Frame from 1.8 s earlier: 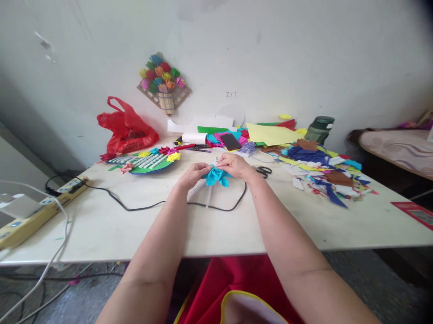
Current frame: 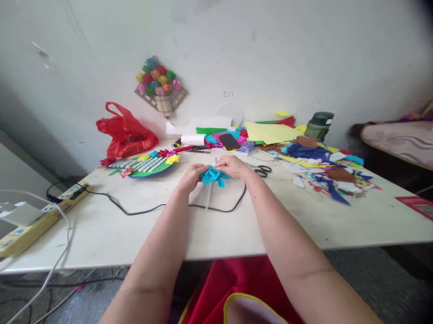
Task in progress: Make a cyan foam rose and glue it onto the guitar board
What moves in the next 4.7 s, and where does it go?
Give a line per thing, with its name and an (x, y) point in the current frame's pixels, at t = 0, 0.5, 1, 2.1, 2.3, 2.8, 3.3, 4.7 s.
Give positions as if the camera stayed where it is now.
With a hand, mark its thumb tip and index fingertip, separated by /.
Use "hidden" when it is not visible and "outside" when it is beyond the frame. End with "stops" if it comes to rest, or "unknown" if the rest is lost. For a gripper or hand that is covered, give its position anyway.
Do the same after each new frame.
cyan foam rose: (214, 176) (215, 176) (212, 172) (204, 167) (203, 166) (202, 167) (207, 171) (208, 171)
white hot glue gun: (210, 188) (210, 188) (210, 188) (222, 169) (227, 164) (231, 155) (226, 156) (226, 156)
thin wooden skewer: hidden hidden (218, 165) (222, 156) (219, 152) (215, 154) hidden hidden
left hand: (211, 166)/(207, 172) (212, 167)/(209, 173) (208, 161)/(204, 171) (197, 158)/(197, 167) (196, 158)/(196, 167) (196, 160)/(195, 167) (202, 161)/(200, 170) (202, 161)/(201, 170)
right hand: (216, 169)/(212, 169) (217, 168)/(214, 168) (225, 150)/(226, 158) (230, 171)/(229, 168) (231, 169)/(232, 168) (234, 166)/(235, 167) (225, 168)/(229, 166) (224, 167)/(223, 161)

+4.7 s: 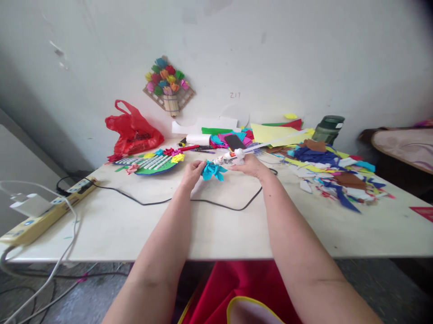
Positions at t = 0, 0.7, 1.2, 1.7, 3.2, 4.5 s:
cyan foam rose: (213, 171) (212, 170) (211, 168) (199, 162) (209, 169) (212, 177)
white hot glue gun: (232, 157) (233, 156) (239, 148) (233, 159) (216, 186) (216, 186)
thin wooden skewer: hidden hidden (224, 160) (213, 146) (219, 159) hidden
left hand: (208, 161)/(206, 170) (208, 161)/(206, 169) (206, 161)/(204, 167) (193, 156)/(192, 161) (205, 162)/(202, 167) (211, 173)/(207, 169)
right hand: (230, 168)/(229, 161) (230, 168)/(231, 163) (233, 162)/(238, 162) (232, 171)/(232, 167) (222, 164)/(222, 160) (217, 171)/(210, 168)

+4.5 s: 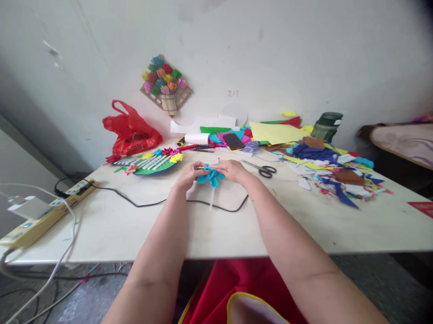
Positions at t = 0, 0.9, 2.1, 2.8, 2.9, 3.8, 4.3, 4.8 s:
cyan foam rose: (211, 176) (209, 175) (215, 166) (216, 170) (216, 170) (210, 165) (209, 162) (211, 169)
thin wooden skewer: hidden (211, 168) (224, 147) (221, 151) (221, 151) (226, 148) (222, 151) (222, 162)
left hand: (210, 172)/(206, 169) (206, 170)/(204, 166) (209, 161)/(204, 157) (210, 160)/(205, 169) (210, 161)/(205, 169) (205, 160)/(203, 165) (204, 158)/(203, 161) (205, 159)/(206, 163)
right hand: (215, 171)/(208, 167) (220, 169)/(213, 164) (223, 162)/(224, 162) (224, 164)/(227, 165) (224, 164)/(228, 165) (224, 156)/(225, 162) (218, 165)/(219, 164) (220, 166)/(219, 164)

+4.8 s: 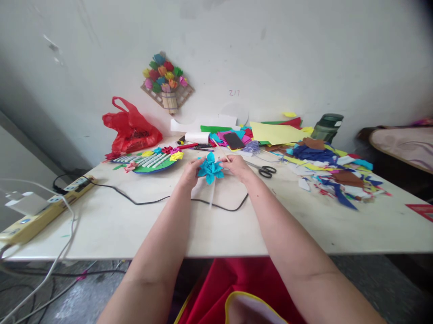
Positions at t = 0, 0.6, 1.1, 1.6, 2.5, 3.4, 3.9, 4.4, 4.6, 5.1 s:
cyan foam rose: (210, 168) (212, 171) (212, 171) (210, 169) (211, 171) (209, 172) (209, 177) stops
thin wooden skewer: (222, 161) (223, 159) (223, 157) (221, 147) (221, 160) (217, 163) (216, 156) (212, 154) (215, 151) (217, 164)
left hand: (205, 158)/(206, 162) (209, 161)/(205, 168) (209, 163)/(206, 167) (206, 163)/(203, 167) (209, 164)/(204, 168) (197, 152)/(205, 164) (210, 165)/(210, 167) (213, 170)/(212, 172) stops
right hand: (220, 165)/(218, 163) (219, 164)/(217, 160) (219, 164)/(218, 158) (223, 153)/(221, 158) (220, 165)/(224, 167) (219, 163)/(222, 166) (216, 166)/(222, 168) (214, 165)/(219, 169) (220, 154)/(217, 160) (219, 163)/(217, 166)

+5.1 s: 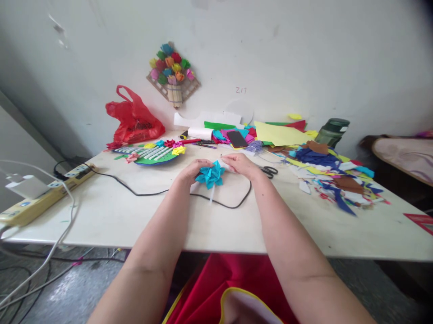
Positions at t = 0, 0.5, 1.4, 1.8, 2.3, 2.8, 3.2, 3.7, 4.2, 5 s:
right hand: (223, 159)/(220, 163) (221, 166)/(216, 166) (219, 166)/(214, 166) (219, 167)/(213, 165) (219, 168)/(212, 165) (218, 165)/(213, 165) stops

